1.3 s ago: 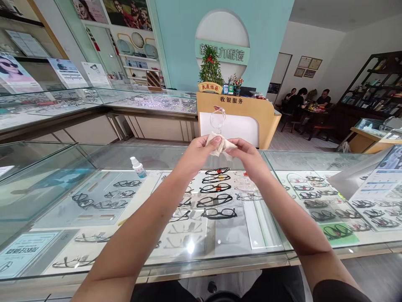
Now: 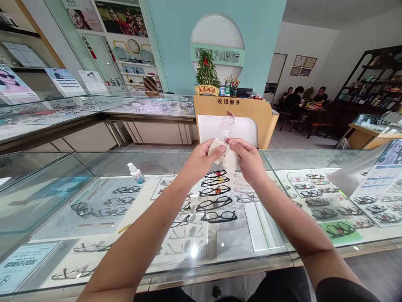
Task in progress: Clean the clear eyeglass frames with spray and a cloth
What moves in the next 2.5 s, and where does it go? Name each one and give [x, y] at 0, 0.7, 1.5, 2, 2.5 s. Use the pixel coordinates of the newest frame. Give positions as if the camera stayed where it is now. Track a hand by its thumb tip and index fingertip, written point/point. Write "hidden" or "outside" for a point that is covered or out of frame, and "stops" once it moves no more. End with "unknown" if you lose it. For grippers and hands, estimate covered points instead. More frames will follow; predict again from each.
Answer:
left hand: [229, 146]/[228, 148] [234, 150]/[232, 152] [234, 152]/[233, 148] [231, 152]/[233, 150] [224, 140]/[215, 158]

